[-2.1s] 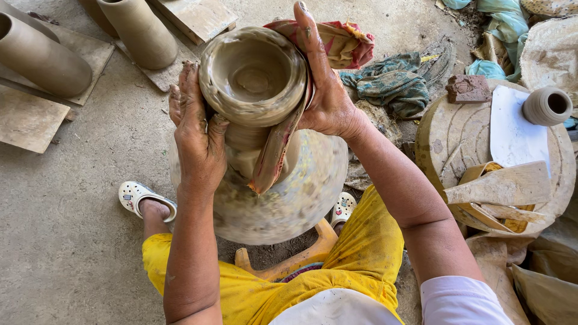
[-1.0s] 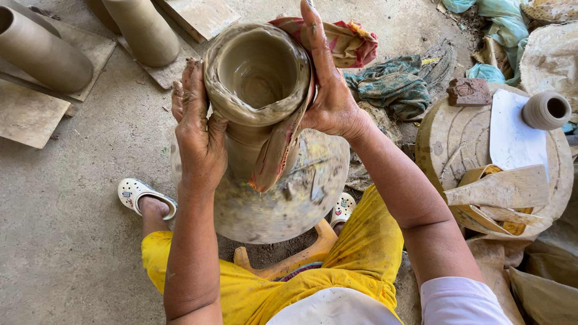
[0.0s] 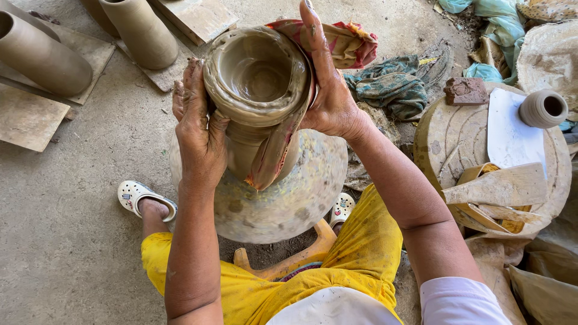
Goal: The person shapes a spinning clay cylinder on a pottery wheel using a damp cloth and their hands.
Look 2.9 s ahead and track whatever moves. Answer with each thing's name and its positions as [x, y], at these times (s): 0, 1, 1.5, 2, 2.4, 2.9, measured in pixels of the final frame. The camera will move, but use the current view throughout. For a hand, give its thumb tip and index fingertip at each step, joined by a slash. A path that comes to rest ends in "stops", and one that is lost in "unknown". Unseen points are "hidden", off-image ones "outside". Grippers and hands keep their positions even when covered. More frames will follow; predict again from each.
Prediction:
clay-stained red cloth: [312, 74] [337, 62] [295, 52] [262, 44] [241, 39] [244, 46]
clay cylinder with star cutouts: [258, 104] [240, 125] [238, 122] [238, 122] [247, 119] [247, 113]
round pottery wheel: [260, 167] [260, 167] [263, 154] [250, 149] [257, 154] [259, 153]
left hand: [229, 109]/[198, 65] [209, 96]/[168, 56] [203, 191]/[180, 203] [201, 206]/[187, 220] [187, 179]/[161, 187] [194, 184]/[181, 191]
right hand: [281, 139]/[314, 16] [307, 116]/[338, 2] [435, 7]/outside unknown

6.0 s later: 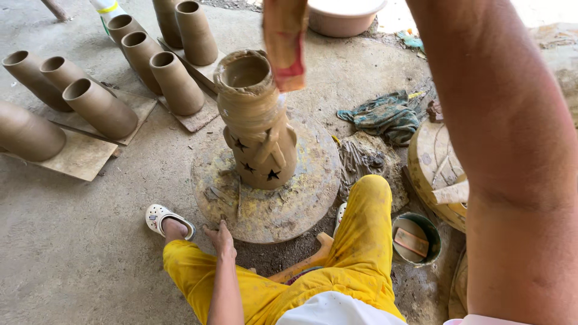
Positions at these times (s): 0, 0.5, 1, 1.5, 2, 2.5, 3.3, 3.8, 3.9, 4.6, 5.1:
clay-stained red cloth: [285, 45] [263, 66] [243, 83] [261, 90] [268, 89] [276, 91] stops
left hand: [222, 220]/[201, 225] [206, 216]/[188, 224] [209, 197]/[188, 212] [219, 217]/[202, 233] [258, 235]/[258, 239] [325, 257]/[325, 255] [202, 194]/[189, 197] [317, 257]/[319, 263] [319, 260]/[319, 264] [317, 262]/[314, 259] [318, 263]/[315, 260]
right hand: [317, 5]/[317, 1] [301, 2]/[300, 2] [243, 74]/[257, 72] [256, 90]/[267, 73] [269, 86]/[272, 74] [275, 88]/[275, 72] stops

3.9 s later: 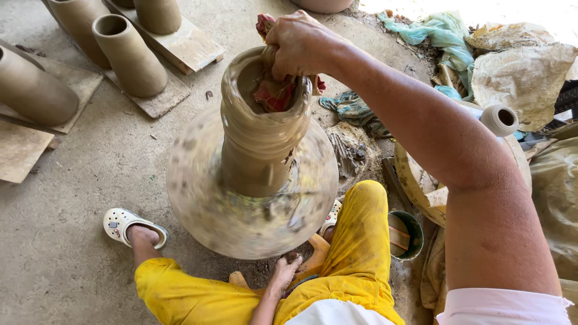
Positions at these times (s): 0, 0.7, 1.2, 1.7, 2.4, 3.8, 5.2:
clay-stained red cloth: [277, 87] [277, 86] [277, 87] [279, 88] [281, 82] [281, 71] [271, 74]
clay cylinder with star cutouts: [263, 125] [262, 127] [264, 127] [261, 126] [254, 127] [251, 125] [254, 122]
left hand: [303, 256]/[300, 258] [301, 259]/[296, 254] [302, 259]/[296, 255] [298, 264]/[298, 260] [252, 244]/[231, 261] [312, 260]/[306, 253] [313, 269]/[310, 264]
right hand: [276, 75]/[277, 62] [278, 77]/[280, 63] [281, 76]/[279, 61] [280, 74]/[276, 61] [283, 71]/[279, 55] [275, 66]/[285, 39] [286, 61]/[290, 53]

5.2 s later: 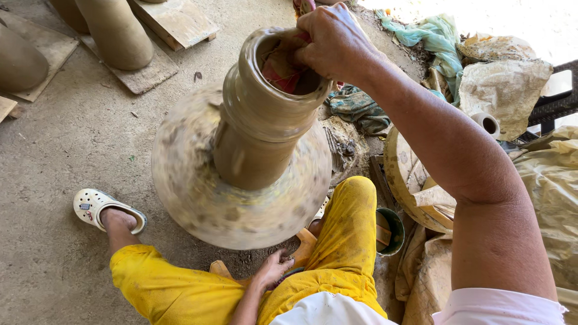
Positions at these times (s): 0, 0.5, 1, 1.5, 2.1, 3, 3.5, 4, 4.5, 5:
clay-stained red cloth: [284, 63] [280, 64] [285, 69] [288, 61] [281, 61] [282, 65] [273, 65] [284, 64] [288, 60] [307, 61]
left hand: [295, 265]/[292, 260] [183, 203]/[158, 223] [296, 247]/[294, 253] [297, 250]/[294, 252] [296, 251]/[293, 250] [207, 199]/[208, 191] [290, 245]/[291, 250] [299, 250]/[296, 246] [299, 250]/[294, 245] [304, 251]/[298, 246]
right hand: [302, 51]/[307, 44] [300, 56]/[305, 41] [303, 58]/[310, 46] [293, 57]/[318, 47] [299, 22]/[312, 39] [299, 22]/[310, 42] [293, 19]/[302, 40] [292, 32]/[309, 47] [302, 50]/[300, 35] [318, 52]/[325, 38]

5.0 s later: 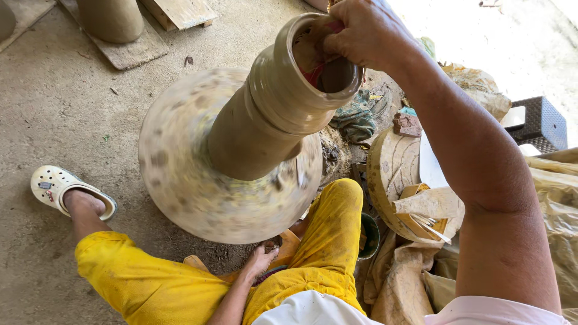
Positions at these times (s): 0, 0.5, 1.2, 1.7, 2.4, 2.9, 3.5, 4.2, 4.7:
clay-stained red cloth: [314, 54] [328, 44] [325, 49] [333, 48] [317, 50] [316, 53] [314, 48] [315, 50] [298, 48]
left hand: [278, 247]/[272, 242] [282, 248]/[276, 243] [284, 253]/[277, 245] [282, 257]/[274, 248] [187, 212]/[174, 228] [281, 244]/[280, 244] [280, 245]/[275, 243] [283, 246]/[279, 242] [276, 247]/[273, 243]
right hand: [327, 47]/[334, 34] [335, 47]/[338, 35] [332, 50]/[331, 38] [337, 56]/[333, 40] [333, 50]/[337, 39] [331, 50]/[335, 34] [324, 54]/[331, 34] [324, 57]/[322, 33] [315, 46]/[323, 32]

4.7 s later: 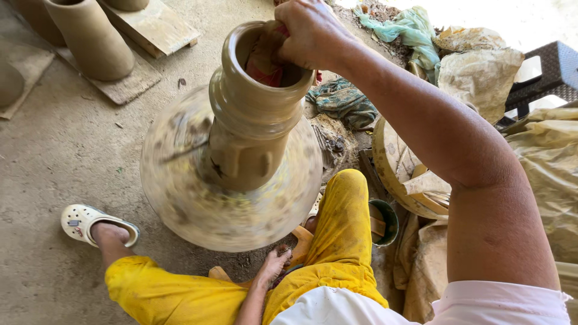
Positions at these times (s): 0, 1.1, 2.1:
clay-stained red cloth: [267, 56] [274, 59] [280, 56]
left hand: [292, 250]/[289, 246] [173, 193]/[158, 190] [297, 247]/[293, 242]
right hand: [284, 50]/[289, 35] [292, 54]/[290, 37] [295, 55]/[297, 35]

